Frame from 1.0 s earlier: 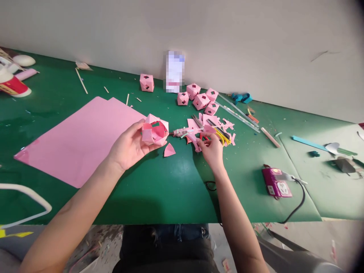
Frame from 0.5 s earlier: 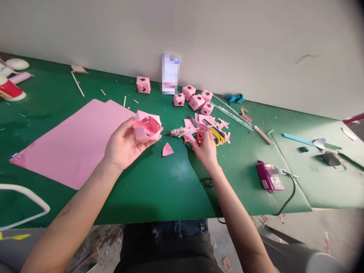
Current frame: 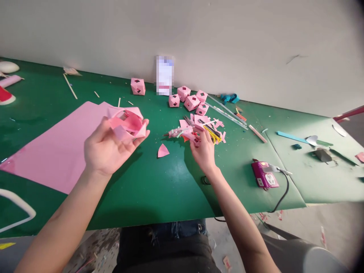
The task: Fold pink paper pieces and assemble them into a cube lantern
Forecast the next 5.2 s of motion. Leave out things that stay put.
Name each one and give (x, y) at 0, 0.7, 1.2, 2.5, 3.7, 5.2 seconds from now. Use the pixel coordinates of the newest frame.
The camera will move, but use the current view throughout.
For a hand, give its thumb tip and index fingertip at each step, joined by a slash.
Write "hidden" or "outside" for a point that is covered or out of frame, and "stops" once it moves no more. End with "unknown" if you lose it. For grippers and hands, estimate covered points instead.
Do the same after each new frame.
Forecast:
partly assembled pink paper cube lantern: (127, 124) (161, 140) (161, 145) (160, 146) (160, 147) (165, 147)
pink hot glue gun: (188, 133) (225, 127) (222, 132) stops
folded pink paper corner piece: hidden hidden (186, 146) (176, 150) (179, 148) (179, 156)
left hand: (110, 112)/(128, 112) (154, 140)/(160, 131) (159, 143)/(160, 133) (158, 140)/(158, 134) (154, 140)/(161, 135) (164, 156)/(167, 140)
right hand: (195, 140)/(192, 129) (219, 128)/(225, 142) (187, 148)/(186, 148) (180, 147)/(182, 142) (180, 156)/(184, 142) (182, 156)/(182, 150)

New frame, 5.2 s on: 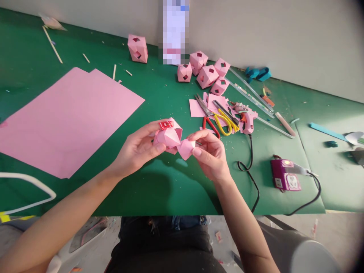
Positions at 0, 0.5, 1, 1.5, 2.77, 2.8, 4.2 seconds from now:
partly assembled pink paper cube lantern: (169, 135) (170, 136) (167, 132) (168, 132) (170, 136) (170, 136) (140, 115)
folded pink paper corner piece: (186, 149) (184, 152) (182, 144) (182, 140) (182, 145) (182, 145) (178, 146)
left hand: (166, 147)/(172, 126) (169, 153)/(172, 133) (167, 146)/(168, 131) (167, 145)/(167, 124) (172, 154)/(173, 138) (172, 154)/(173, 139) (180, 153)/(175, 135)
right hand: (190, 150)/(190, 140) (188, 156)/(188, 137) (184, 148)/(189, 136) (184, 144)/(185, 135) (179, 152)/(179, 143) (179, 151)/(179, 143) (185, 142)/(179, 138)

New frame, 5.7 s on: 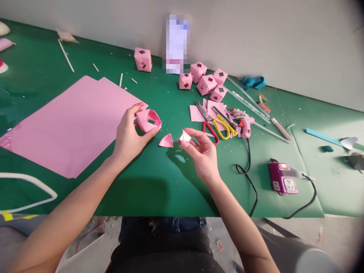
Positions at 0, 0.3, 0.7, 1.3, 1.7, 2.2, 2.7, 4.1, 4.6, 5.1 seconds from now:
partly assembled pink paper cube lantern: (148, 121) (168, 134) (171, 137) (155, 118) (147, 113) stops
folded pink paper corner piece: (185, 137) (196, 137) (193, 139) (198, 136) (196, 136) (179, 146) (189, 143) (190, 139) (185, 144) (185, 148)
folded pink paper corner piece: (167, 141) (167, 141) (167, 141) (167, 141) (167, 141) (167, 142) (180, 134) (169, 145) (172, 160) (172, 158)
left hand: (158, 130)/(144, 106) (172, 149)/(169, 129) (173, 153)/(168, 129) (162, 135)/(143, 106) (167, 139)/(165, 122) (166, 141)/(170, 130) (172, 143)/(169, 120) (173, 154)/(172, 123) (178, 173)/(181, 131) (177, 171)/(178, 130)
right hand: (181, 143)/(185, 132) (190, 146)/(201, 133) (187, 148)/(196, 133) (193, 139)/(204, 131) (190, 138)/(202, 131) (172, 151)/(180, 138) (182, 148)/(192, 137) (187, 144)/(192, 131) (190, 141)/(186, 135) (190, 145)/(185, 139)

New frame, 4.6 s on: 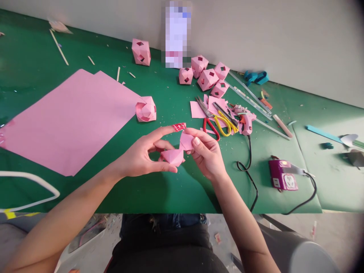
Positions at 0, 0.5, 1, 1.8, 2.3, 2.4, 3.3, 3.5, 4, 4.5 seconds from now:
partly assembled pink paper cube lantern: (146, 109) (146, 109) (146, 109) (146, 109) (146, 109) (146, 109) (167, 126) (172, 124) (172, 129) (170, 124)
folded pink paper corner piece: (187, 141) (186, 145) (183, 148) (184, 145) (181, 143) (184, 141) (194, 128) (202, 124) (199, 116) (204, 134)
folded pink paper corner piece: (173, 157) (173, 156) (173, 156) (173, 147) (171, 141) (174, 139) (188, 137) (195, 135) (198, 134) (199, 124)
left hand: (179, 171)/(182, 127) (177, 168)/(179, 126) (179, 168)/(180, 127) (176, 155)/(169, 113) (177, 149)/(166, 114) (168, 137)/(157, 111) (177, 151)/(162, 104) (174, 149)/(161, 102) (166, 146)/(158, 102) (173, 146)/(156, 103)
right hand: (191, 138)/(187, 131) (191, 142)/(186, 135) (187, 146)/(182, 139) (195, 138)/(184, 137) (176, 151)/(177, 138) (179, 146)/(181, 135) (199, 131)/(190, 127) (205, 129)/(196, 126) (206, 129)/(195, 128) (207, 138)/(209, 127)

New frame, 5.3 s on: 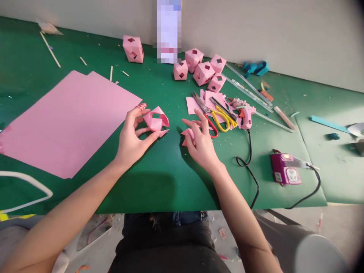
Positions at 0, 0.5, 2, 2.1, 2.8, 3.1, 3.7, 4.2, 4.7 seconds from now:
partly assembled pink paper cube lantern: (156, 121) (158, 123) (170, 135) (171, 135) (174, 138) (175, 140) (172, 136) stops
folded pink paper corner piece: (186, 141) (187, 140) (193, 145) (193, 146) (191, 150) (193, 149) (188, 142) stops
left hand: (164, 136)/(147, 107) (165, 137)/(148, 107) (173, 156)/(157, 114) (174, 156)/(157, 114) (175, 157)/(162, 116) (173, 151)/(165, 120) (165, 133)/(166, 123) (168, 139)/(165, 121) (171, 141)/(165, 118)
right hand: (186, 131)/(179, 123) (187, 135)/(189, 129) (196, 138)/(197, 130) (196, 138)/(198, 130) (193, 145)/(194, 131) (193, 138)/(193, 127) (188, 137)/(191, 119) (186, 137)/(192, 119) (185, 137)/(194, 116)

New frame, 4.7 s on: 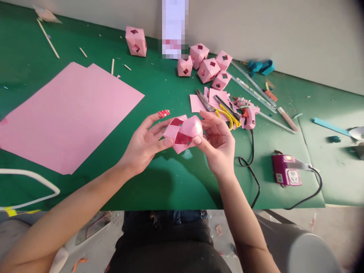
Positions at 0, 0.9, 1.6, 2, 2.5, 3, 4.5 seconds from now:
partly assembled pink paper cube lantern: (177, 134) (176, 134) (174, 134) (175, 144) (176, 144) (176, 145) (164, 134)
folded pink paper corner piece: (193, 127) (189, 136) (188, 134) (187, 137) (188, 137) (189, 139) (181, 136)
folded pink paper corner piece: (192, 142) hidden hidden hidden hidden hidden (173, 151)
left hand: (175, 139)/(169, 115) (174, 141)/(166, 109) (173, 144)/(164, 111) (170, 146)/(178, 125) (173, 139)/(176, 126) (173, 140)/(176, 127) (151, 133)/(158, 113)
right hand: (190, 136)/(200, 115) (186, 143)/(192, 125) (185, 143)/(186, 118) (187, 144)/(182, 127) (191, 140)/(186, 130) (194, 144)/(186, 131) (175, 161)/(171, 155)

